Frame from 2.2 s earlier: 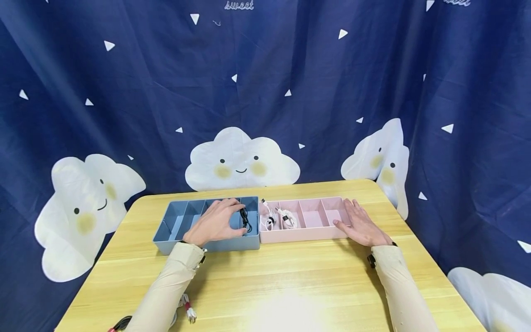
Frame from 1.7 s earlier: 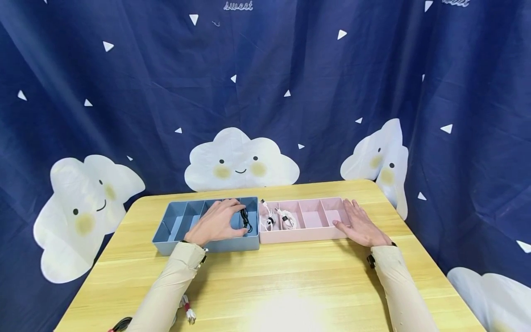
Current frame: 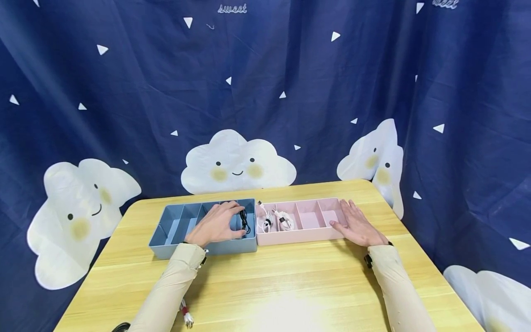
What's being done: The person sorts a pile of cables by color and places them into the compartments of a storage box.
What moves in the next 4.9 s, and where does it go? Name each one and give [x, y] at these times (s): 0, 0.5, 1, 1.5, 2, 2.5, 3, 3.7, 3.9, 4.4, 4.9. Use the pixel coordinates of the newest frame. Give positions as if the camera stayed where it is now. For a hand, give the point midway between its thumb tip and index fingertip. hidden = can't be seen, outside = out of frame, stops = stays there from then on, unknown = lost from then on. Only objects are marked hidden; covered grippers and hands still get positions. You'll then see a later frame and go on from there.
left hand: [243, 221] [243, 220] [242, 221] [237, 221] [226, 224] [210, 233] [191, 246] [182, 276] [182, 286] [186, 300] [188, 312]

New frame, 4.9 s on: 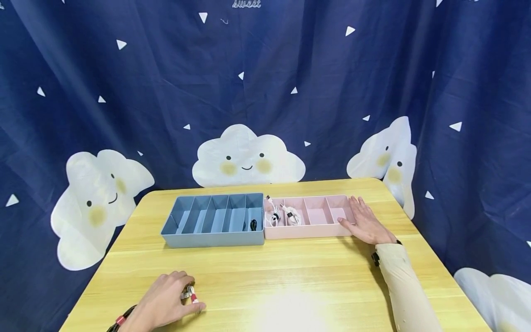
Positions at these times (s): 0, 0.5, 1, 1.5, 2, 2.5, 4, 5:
small white cable with red tie: [193, 296] [194, 298] [194, 297] [195, 293] [198, 288] [206, 275] [227, 246] [243, 230]
left hand: [196, 298] [196, 302] [193, 303] [196, 299] [198, 292] [206, 278] [227, 247] [242, 232]

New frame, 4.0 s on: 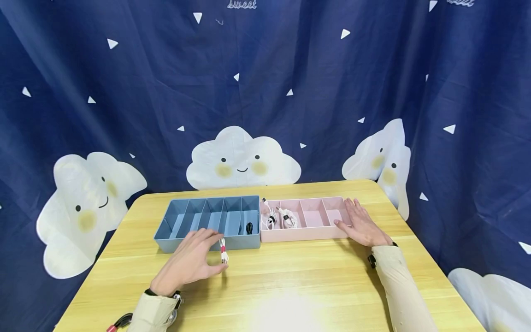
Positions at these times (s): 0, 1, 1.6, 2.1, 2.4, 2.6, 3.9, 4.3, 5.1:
small white cable with red tie: [223, 251] [239, 234] [247, 230] [254, 226] [258, 224] [261, 223] [283, 215] [288, 215] [298, 214]
left hand: [223, 251] [238, 236] [247, 230] [255, 227] [258, 224] [261, 223] [284, 216] [289, 216] [299, 214]

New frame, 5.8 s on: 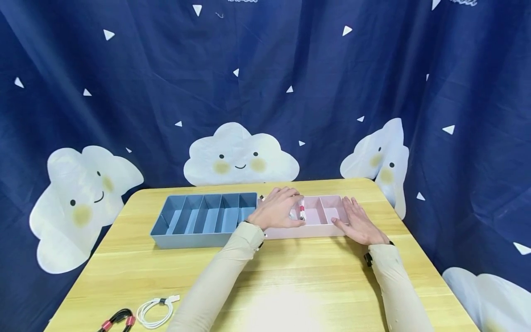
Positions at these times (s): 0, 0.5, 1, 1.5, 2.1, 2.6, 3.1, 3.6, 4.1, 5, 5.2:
small white cable with red tie: [302, 210] [307, 210] [308, 211] [308, 212] [309, 212] [307, 212] [309, 214] stops

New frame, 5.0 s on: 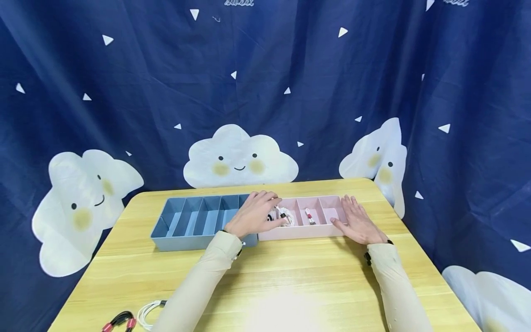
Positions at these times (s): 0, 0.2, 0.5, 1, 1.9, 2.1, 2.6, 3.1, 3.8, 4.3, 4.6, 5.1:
coiled white cable with black tie: [149, 314] [149, 314] [149, 314] [149, 314] [149, 314] [149, 314] [149, 314] [149, 314] [158, 315] [161, 312] [164, 309] [174, 300]
left hand: [282, 212] [273, 215] [255, 216] [225, 223] [185, 252] [179, 263] [169, 286] [163, 306] [164, 316] [168, 315] [171, 311] [180, 301]

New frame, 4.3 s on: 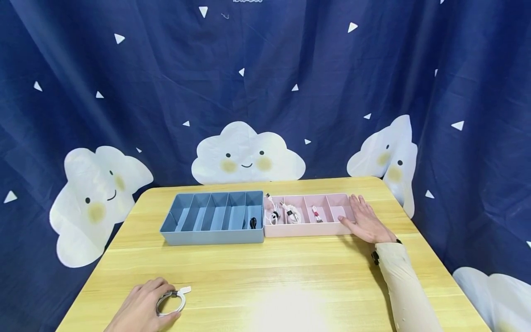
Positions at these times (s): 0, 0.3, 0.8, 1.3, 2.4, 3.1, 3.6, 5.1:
coiled white cable with black tie: [170, 303] [173, 300] [183, 292] [189, 285] [201, 274] [210, 267] [215, 262] [232, 244]
left hand: [177, 307] [179, 303] [188, 294] [193, 287] [204, 276] [213, 268] [219, 263] [236, 246]

